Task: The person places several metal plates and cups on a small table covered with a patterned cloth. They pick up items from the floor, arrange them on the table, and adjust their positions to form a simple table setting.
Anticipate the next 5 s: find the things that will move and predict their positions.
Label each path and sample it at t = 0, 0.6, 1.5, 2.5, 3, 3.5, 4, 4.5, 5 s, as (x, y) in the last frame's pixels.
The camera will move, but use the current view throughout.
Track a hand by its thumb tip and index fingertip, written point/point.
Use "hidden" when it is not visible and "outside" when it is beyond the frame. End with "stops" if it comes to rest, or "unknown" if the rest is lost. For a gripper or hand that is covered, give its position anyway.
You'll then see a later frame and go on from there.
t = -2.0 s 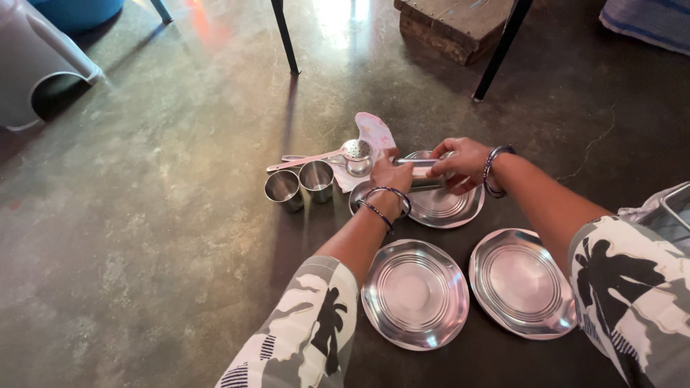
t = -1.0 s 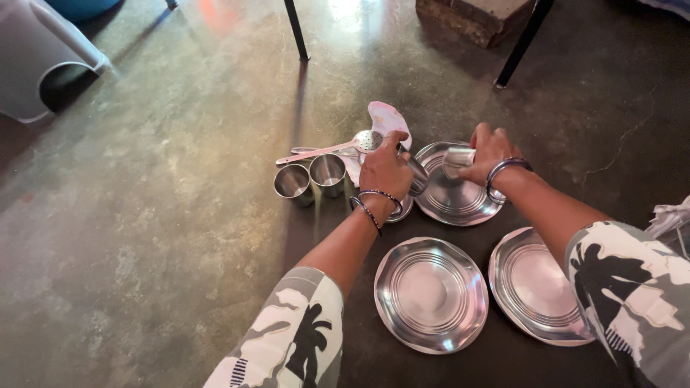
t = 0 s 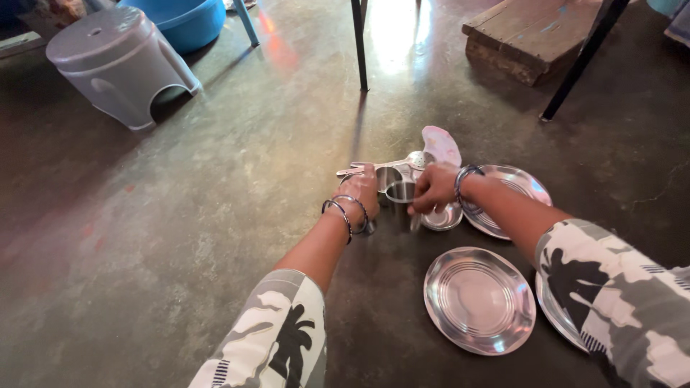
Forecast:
steel tumbler: (364, 219) (346, 212) (360, 213) stops
steel tumbler: (402, 203) (393, 214) hidden (399, 209) stops
steel plate with wavy rim: (506, 200) (506, 200) (506, 200) (501, 207) (499, 208) (505, 195) (493, 178) (438, 171) (400, 169)
left hand: (370, 199)/(367, 173) (367, 221)/(370, 217) (427, 196)/(426, 190) (470, 209)/(457, 198) (468, 206)/(456, 197) (460, 195)/(448, 185) (442, 172)/(440, 166) (380, 170)/(387, 163) (348, 175)/(352, 164)
right hand: (415, 211)/(424, 208) (406, 229)/(405, 224) (471, 202)/(463, 193) (545, 217)/(552, 223) (542, 219)/(543, 222) (548, 202)/(553, 194) (546, 162)/(546, 163) (483, 147)/(480, 152) (435, 155)/(437, 154)

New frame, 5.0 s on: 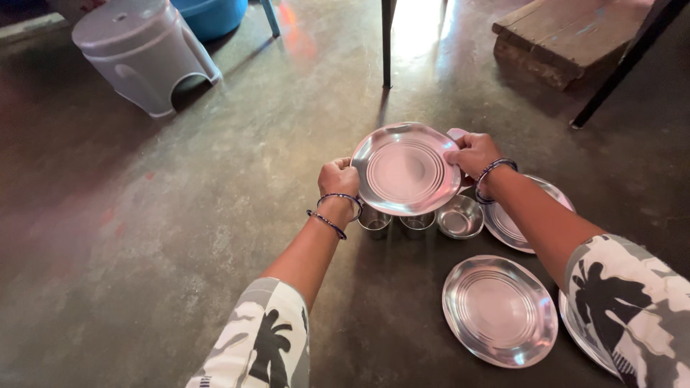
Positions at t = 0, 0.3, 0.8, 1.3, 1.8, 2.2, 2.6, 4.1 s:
steel plate with wavy rim: (406, 169) (389, 147) (363, 97) outside hidden hidden hidden hidden
left hand: (352, 172)/(357, 160) (342, 149)/(345, 145) (312, 121)/(316, 120) (240, 5)/(254, 16) unknown
right hand: (445, 155)/(447, 154) (427, 125)/(428, 128) (406, 67)/(403, 77) outside unknown

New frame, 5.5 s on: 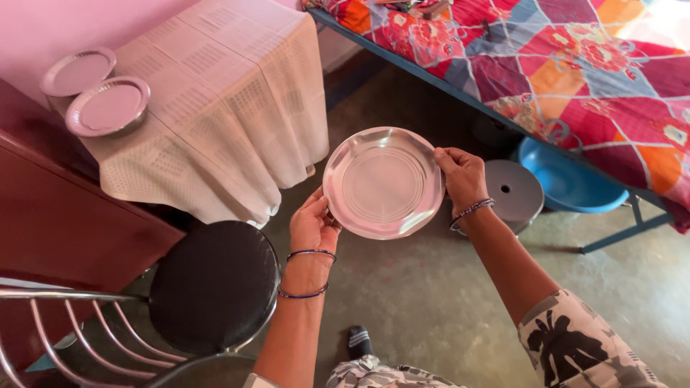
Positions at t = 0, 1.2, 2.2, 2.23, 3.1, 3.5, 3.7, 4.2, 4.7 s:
steel plate with wavy rim: (384, 183) (316, 68) (228, 56) (226, 55) (193, 34) (155, 49) (131, 54) (106, 64) (105, 73)
left hand: (323, 196)/(329, 184) (277, 100)/(278, 93) (195, 86)/(197, 79) (194, 85)/(195, 78) (175, 71)/(173, 67) (139, 85)/(137, 81) (119, 92)/(115, 87) (104, 98)/(97, 90) (110, 108)/(103, 102)
right hand: (438, 148)/(430, 156) (346, 35)/(343, 44) (257, 28)/(256, 35) (255, 27)/(254, 34) (209, 5)/(208, 10) (174, 20)/(174, 23) (151, 28)/(150, 28) (131, 49)/(128, 47) (126, 57)/(124, 56)

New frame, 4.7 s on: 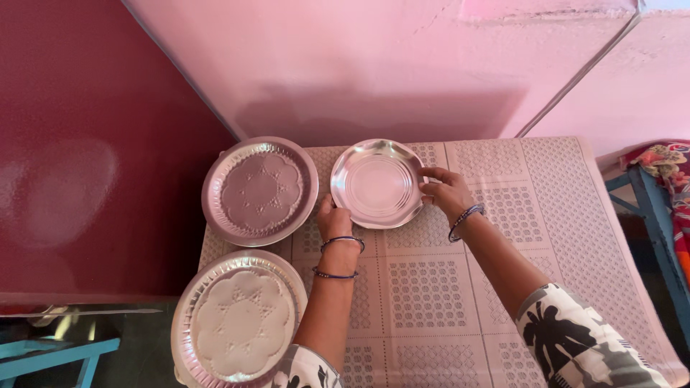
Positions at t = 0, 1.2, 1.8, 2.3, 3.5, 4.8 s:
steel plate with wavy rim: (378, 183) (383, 182) (414, 173) stops
left hand: (347, 211)/(345, 194) (357, 214)/(352, 201) (380, 237)/(371, 231) (416, 254)/(405, 254) (478, 328)/(451, 288) outside
right hand: (421, 186)/(418, 172) (437, 201)/(431, 186) (462, 220)/(454, 205) (499, 241)/(489, 226) (577, 341)/(564, 322) outside

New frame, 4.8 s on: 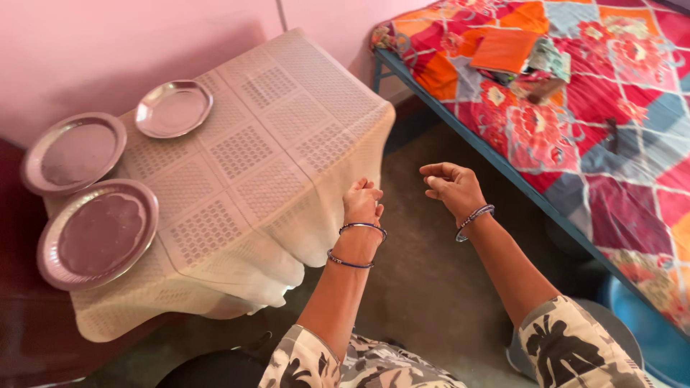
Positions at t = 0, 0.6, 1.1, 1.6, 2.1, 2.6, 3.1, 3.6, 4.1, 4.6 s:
left hand: (379, 194)/(367, 176) (419, 195)/(415, 175) (432, 231)/(439, 212) (479, 308)/(493, 289) outside outside outside outside outside outside
right hand: (429, 179)/(422, 171) (472, 200)/(467, 192) (477, 258)/(476, 250) (522, 361)/(522, 349) outside outside outside outside outside outside

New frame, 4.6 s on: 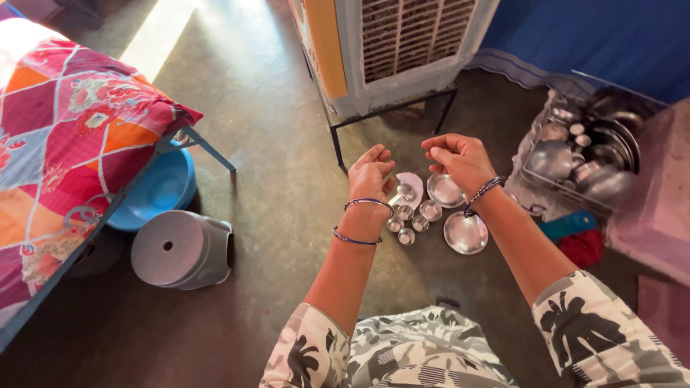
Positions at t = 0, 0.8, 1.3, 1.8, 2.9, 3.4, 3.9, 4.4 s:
left hand: (388, 166)/(381, 145) (437, 166)/(425, 147) (492, 174)/(476, 153) (576, 174)/(554, 157) (511, 201)/(500, 189) (467, 212)/(460, 204) (435, 228)/(433, 221) (456, 229)/(451, 223)
right hand: (433, 150)/(425, 147) (465, 135)/(453, 136) (513, 135)/(501, 137) (581, 134)/(567, 138) (520, 176)/(511, 179) (475, 196)/(469, 198) (448, 216)/(445, 215) (449, 227)/(447, 224)

